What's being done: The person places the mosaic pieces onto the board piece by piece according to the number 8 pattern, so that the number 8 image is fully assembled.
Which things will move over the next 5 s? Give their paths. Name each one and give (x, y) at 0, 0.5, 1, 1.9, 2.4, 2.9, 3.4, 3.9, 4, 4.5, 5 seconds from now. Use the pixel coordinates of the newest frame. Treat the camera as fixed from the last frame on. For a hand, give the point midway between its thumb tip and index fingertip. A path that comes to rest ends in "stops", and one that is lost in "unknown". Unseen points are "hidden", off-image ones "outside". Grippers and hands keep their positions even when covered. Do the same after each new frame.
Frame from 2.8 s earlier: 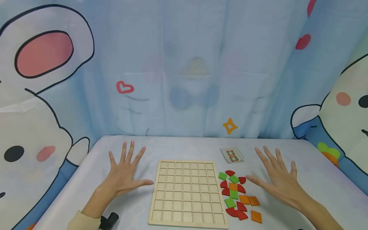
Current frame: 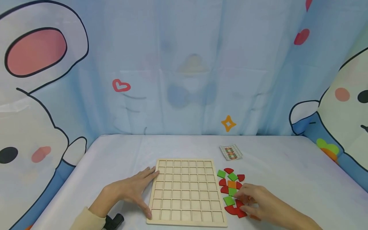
red quarter-circle mosaic piece: (230, 210) (230, 210) (230, 210) (230, 210) (230, 210) (229, 211) (229, 211) (231, 199) (227, 194) (201, 174) (182, 167)
right hand: (244, 202) (243, 202) (243, 201) (245, 202) (234, 209) (234, 210) (235, 209) (236, 198) (234, 194) (208, 174) (191, 165)

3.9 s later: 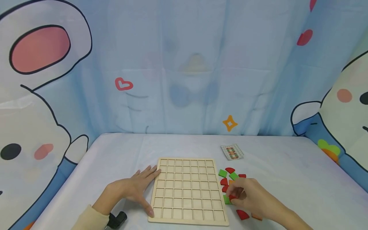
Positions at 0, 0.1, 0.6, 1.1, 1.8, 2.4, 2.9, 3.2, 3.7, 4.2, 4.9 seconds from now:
red quarter-circle mosaic piece: (232, 198) (229, 193) (203, 173) (183, 166) (179, 169) stops
right hand: (238, 197) (235, 194) (209, 173) (192, 164) (188, 165) (188, 165) (188, 166) (188, 166) (188, 165) (214, 181) (241, 207)

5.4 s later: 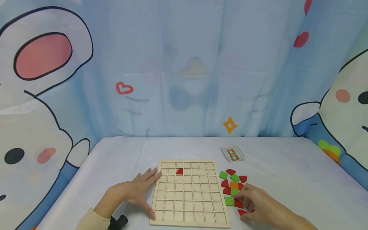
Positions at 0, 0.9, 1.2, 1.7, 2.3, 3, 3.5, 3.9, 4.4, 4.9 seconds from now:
orange square mosaic piece: (261, 220) (261, 220) (261, 220) (261, 220) (261, 220) (264, 220) (265, 220) (265, 220) (265, 219) (239, 191)
red quarter-circle mosaic piece: (242, 212) (246, 211) (247, 211) (248, 211) (248, 212) (250, 214) stops
right hand: (243, 205) (247, 203) (250, 208) (252, 210) (252, 209) (264, 214) (270, 217) (269, 216) (268, 214) (245, 190)

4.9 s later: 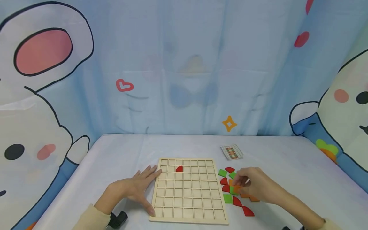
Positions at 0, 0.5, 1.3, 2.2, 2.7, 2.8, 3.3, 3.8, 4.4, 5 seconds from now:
orange square mosaic piece: (238, 188) (199, 169) (187, 168) stops
right hand: (244, 188) (207, 167) (196, 164) (195, 164) (195, 165) (195, 166) (196, 166) (221, 187) (248, 204) (250, 205)

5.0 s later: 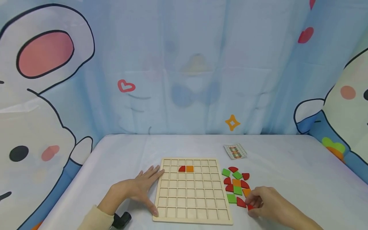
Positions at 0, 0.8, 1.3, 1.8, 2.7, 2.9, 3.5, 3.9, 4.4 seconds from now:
red quarter-circle mosaic piece: (251, 207) (253, 209) (249, 208) (229, 182) (205, 167) (202, 166) (198, 168) stops
right hand: (254, 205) (256, 206) (255, 203) (236, 180) (213, 164) (210, 163) (206, 166) stops

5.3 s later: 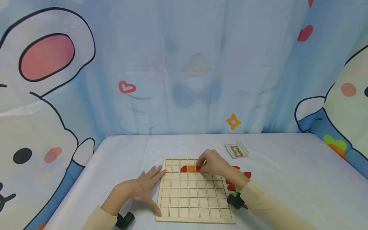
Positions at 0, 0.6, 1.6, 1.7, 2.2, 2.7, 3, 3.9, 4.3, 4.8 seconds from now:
green square mosaic piece: (234, 197) (234, 197) (234, 197) (234, 197) (235, 199) (236, 199) (236, 199) (227, 188) (203, 177) (187, 173)
right hand: (208, 168) (234, 178) (239, 197) (238, 197) (240, 198) (241, 197) (241, 197) (235, 186) (212, 174) (196, 170)

